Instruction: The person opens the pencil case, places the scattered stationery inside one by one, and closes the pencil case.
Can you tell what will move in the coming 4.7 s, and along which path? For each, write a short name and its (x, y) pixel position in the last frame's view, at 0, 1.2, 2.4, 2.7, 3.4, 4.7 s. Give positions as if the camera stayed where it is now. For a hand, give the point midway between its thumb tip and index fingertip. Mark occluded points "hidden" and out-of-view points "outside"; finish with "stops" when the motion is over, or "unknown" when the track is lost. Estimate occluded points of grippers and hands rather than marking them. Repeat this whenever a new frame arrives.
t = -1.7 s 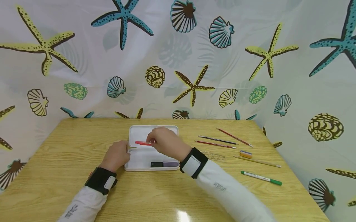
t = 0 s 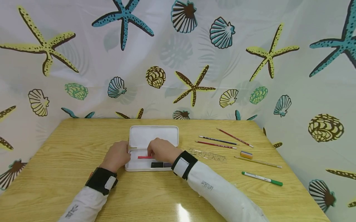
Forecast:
right hand: (154, 153) (154, 152) (181, 133) (190, 132) (200, 134) (203, 150)

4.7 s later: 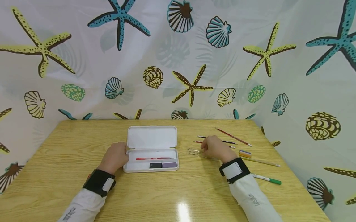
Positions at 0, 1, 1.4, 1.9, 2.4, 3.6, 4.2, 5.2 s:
clear plastic ruler: (204, 154) (204, 154) (203, 154) (203, 153) (204, 150) (173, 145) (148, 150) (148, 155)
right hand: (202, 150) (203, 152) (203, 152) (204, 153) (203, 149) (174, 143) (152, 147) (151, 149)

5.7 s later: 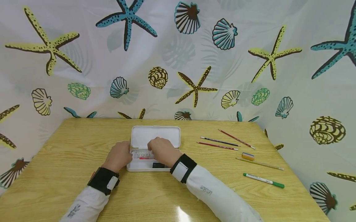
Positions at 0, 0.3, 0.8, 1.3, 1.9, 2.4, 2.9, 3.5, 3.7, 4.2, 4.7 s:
white marker with green cap: (264, 180) (264, 180) (264, 180) (264, 180) (264, 180) (264, 180) (264, 180) (262, 179) (261, 179) (261, 178) (255, 170)
right hand: (154, 150) (153, 151) (153, 154) (161, 147) (191, 143) (218, 150) (248, 165) (255, 172) (254, 174) (253, 174) (248, 167)

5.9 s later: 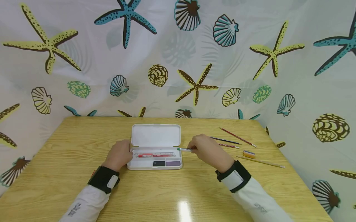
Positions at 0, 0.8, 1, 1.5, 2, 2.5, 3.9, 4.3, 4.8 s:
white marker with green cap: (194, 150) (161, 149) (155, 149) (153, 149) (152, 151) (152, 151) (156, 150) stops
right hand: (190, 150) (160, 148) (154, 148) (152, 147) (151, 148) (151, 149) (207, 138) (233, 138) (252, 147)

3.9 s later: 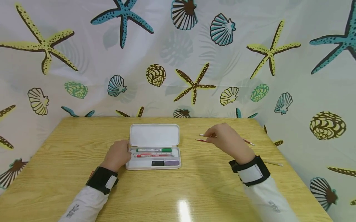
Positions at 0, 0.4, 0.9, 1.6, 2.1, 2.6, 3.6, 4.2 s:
yellow pencil: (270, 163) (270, 163) (270, 163) (258, 160) (258, 162) (258, 164) (236, 151) (218, 149)
right hand: (205, 138) (231, 137) (250, 145) (253, 155) (253, 159) (254, 160) (233, 151) (215, 147)

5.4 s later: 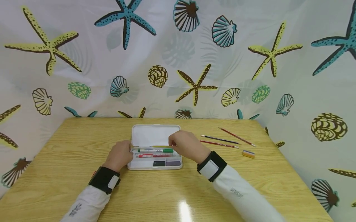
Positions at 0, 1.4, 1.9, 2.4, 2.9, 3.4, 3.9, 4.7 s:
yellow pencil: (172, 147) (153, 153) stops
right hand: (173, 146) (154, 151) (156, 149) (164, 141) (188, 131) (206, 129) (214, 135) (215, 142)

